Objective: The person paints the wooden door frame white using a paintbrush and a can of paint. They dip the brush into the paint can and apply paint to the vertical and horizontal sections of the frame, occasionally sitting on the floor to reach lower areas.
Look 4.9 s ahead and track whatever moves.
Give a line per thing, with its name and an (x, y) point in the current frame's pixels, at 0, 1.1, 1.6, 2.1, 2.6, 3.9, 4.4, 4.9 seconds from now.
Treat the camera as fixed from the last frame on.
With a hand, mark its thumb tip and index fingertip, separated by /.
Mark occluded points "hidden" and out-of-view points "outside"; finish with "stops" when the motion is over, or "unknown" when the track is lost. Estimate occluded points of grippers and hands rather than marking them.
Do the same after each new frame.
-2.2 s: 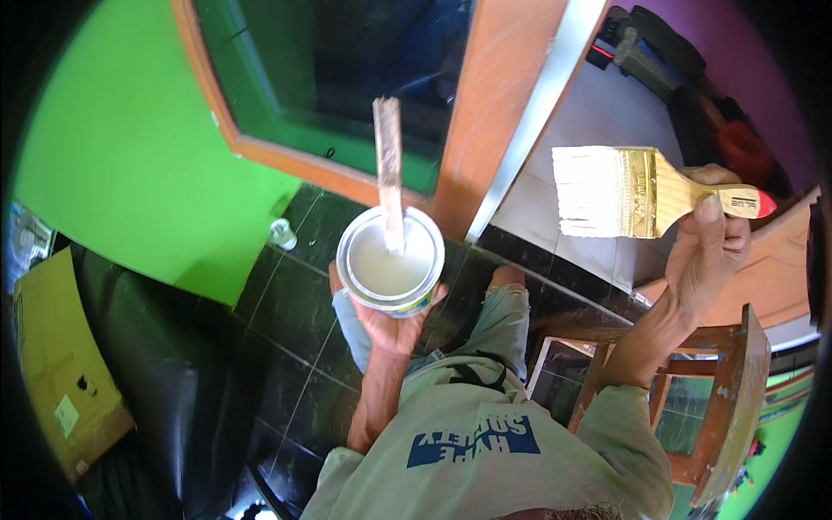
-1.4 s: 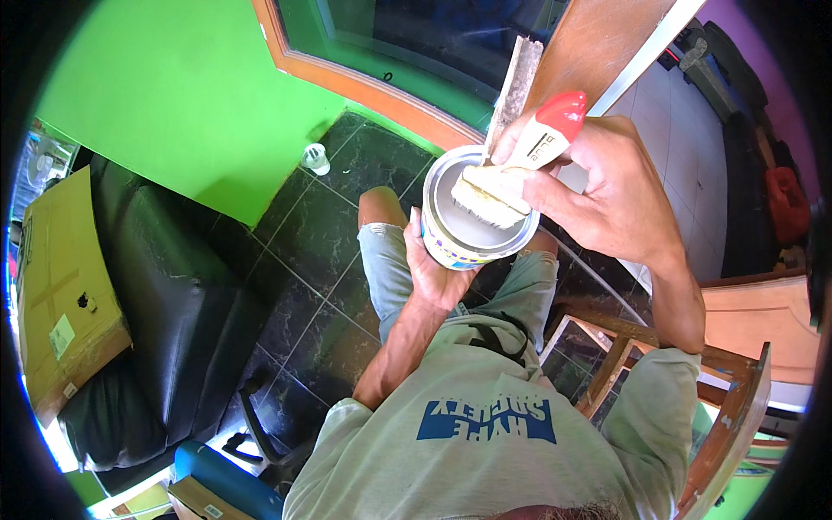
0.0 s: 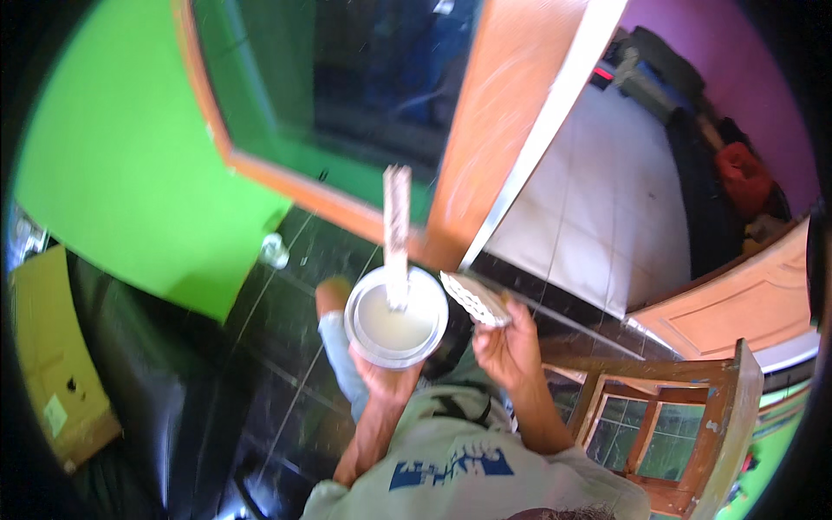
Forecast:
paintbrush with red-tipped wooden handle: (478, 300) (632, 122) (573, 160) (658, 60) (641, 5) (593, 93) hidden (667, 67)
open can of white paint with stir stick: (397, 317) (365, 341) (374, 337) (372, 336) (377, 330) (371, 330) stops
left hand: (342, 336)/(378, 297) (333, 351)/(369, 316) (338, 350)/(377, 314) (337, 346)/(374, 315) (340, 338)/(386, 311) (334, 339)/(381, 310) stops
right hand: (512, 297)/(482, 287) (616, 118)/(617, 110) (577, 171)/(571, 160) (652, 56)/(647, 33) (643, 18)/(652, 12) (601, 110)/(587, 92) unknown

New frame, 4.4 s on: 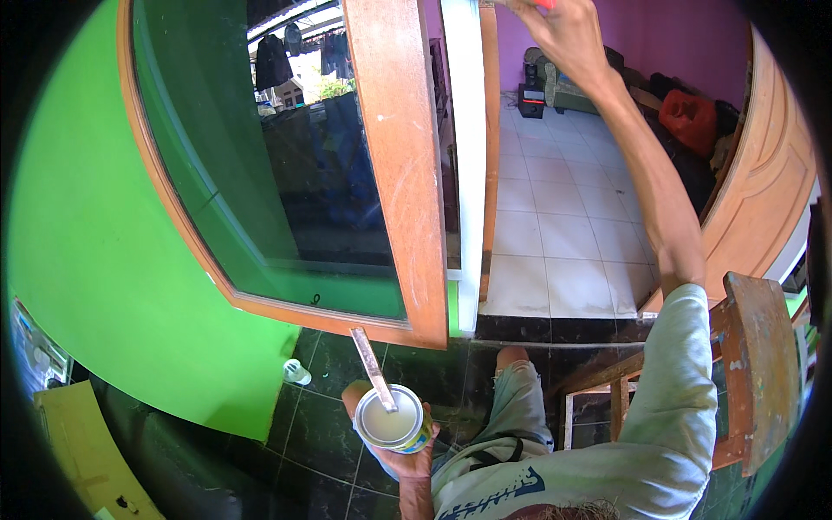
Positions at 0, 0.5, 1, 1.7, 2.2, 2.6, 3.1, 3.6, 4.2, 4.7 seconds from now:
paintbrush with red-tipped wooden handle: (530, 4) (538, 93) (521, 61) (531, 72) (534, 73) (515, 192) (487, 177) (480, 216) (490, 169) (476, 244)
right hand: outside (534, 94)/(536, 91) (520, 70)/(525, 52) (526, 80)/(528, 58) (524, 81)/(525, 68) (508, 201)/(509, 182) (497, 185)/(488, 171) (494, 234)/(475, 223) (499, 180)/(480, 168) (489, 258)/(474, 244)

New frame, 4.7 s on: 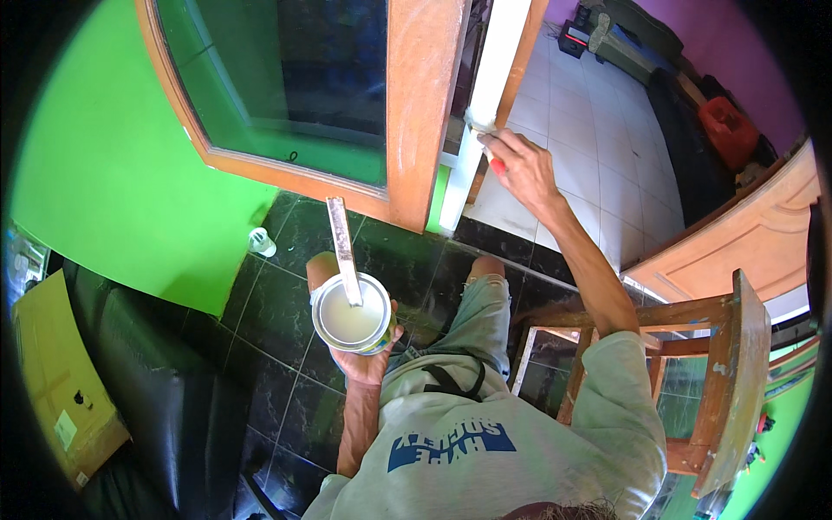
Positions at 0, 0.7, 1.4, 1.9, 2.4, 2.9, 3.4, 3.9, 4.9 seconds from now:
paintbrush with red-tipped wooden handle: (485, 139) (484, 132) (485, 155) (500, 135) (491, 164) (473, 174) (479, 177) (478, 144) (495, 101)
right hand: (496, 158)/(483, 138) (490, 153)/(474, 135) (487, 167)/(483, 150) (498, 146)/(495, 127) (489, 176)/(483, 158) (479, 188)/(472, 171) (480, 188)/(473, 172) (485, 155)/(475, 144) (509, 111)/(493, 99)

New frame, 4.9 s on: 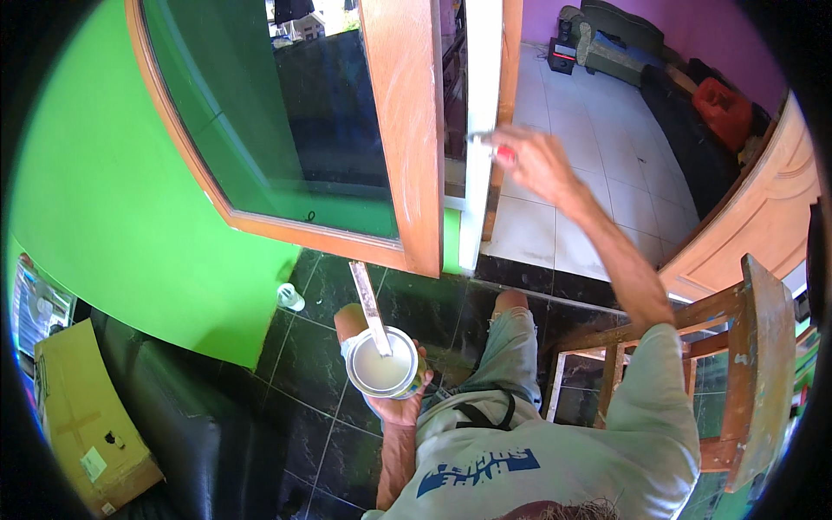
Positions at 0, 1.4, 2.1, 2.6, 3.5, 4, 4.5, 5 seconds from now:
paintbrush with red-tipped wooden handle: (489, 146) (529, 32) outside (507, 1) (492, 59) (485, 88) (503, 119) (514, 97)
right hand: (503, 152)/(487, 143) (532, 40)/(532, 26) outside (527, 19)/outside unknown

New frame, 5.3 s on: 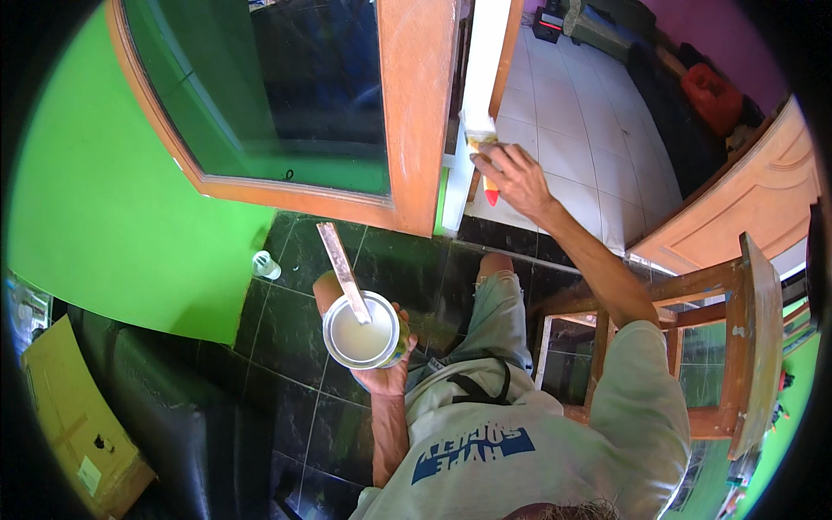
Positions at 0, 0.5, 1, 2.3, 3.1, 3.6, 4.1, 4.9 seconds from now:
paintbrush with red-tipped wooden handle: (484, 153) (478, 211) (515, 224) (477, 273) (492, 280) (493, 277) (530, 286) (493, 303)
open can of white paint with stir stick: (364, 330) (364, 326) (419, 326) (469, 327) (481, 322) (482, 313) stops
left hand: (341, 345)/(367, 308) (339, 332)/(362, 302) (382, 331)/(415, 313) (434, 319)/(456, 309) (449, 311)/(461, 312) (459, 305)/(459, 305) (461, 332)/(458, 311) (459, 333)/(459, 320)
right hand: (492, 173)/(477, 155) (484, 219)/(478, 209) (526, 215)/(521, 217) (497, 285)/(487, 271) (503, 289)/(501, 277) (504, 286)/(501, 275) (535, 294)/(538, 286) (492, 300)/(498, 297)

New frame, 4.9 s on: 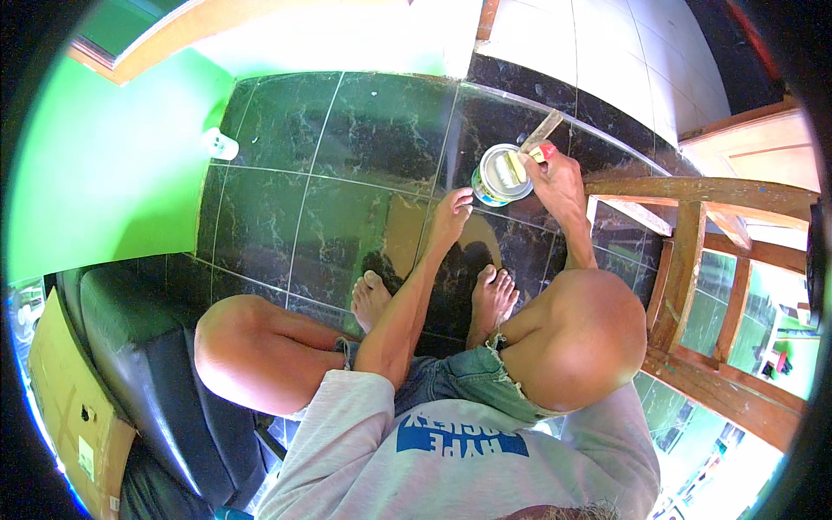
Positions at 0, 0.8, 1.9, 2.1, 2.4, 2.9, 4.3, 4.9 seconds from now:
paintbrush with red-tipped wooden handle: (523, 162) (523, 164) (546, 175) (557, 162) (567, 116) (501, 29) outside outside
open can of white paint with stir stick: (502, 175) (502, 175) (512, 162) (518, 146) stops
left hand: (469, 208)/(470, 191) (468, 208)/(470, 191) (521, 194)/(486, 148) (526, 182)/(496, 135) (503, 177)/(483, 142) (474, 215)/(471, 204) stops
right hand: (522, 157)/(531, 155) (526, 158)/(533, 156) (564, 189)/(555, 187) (571, 179)/(563, 176) (594, 143)/(587, 133) (513, 46)/(507, 24) outside outside

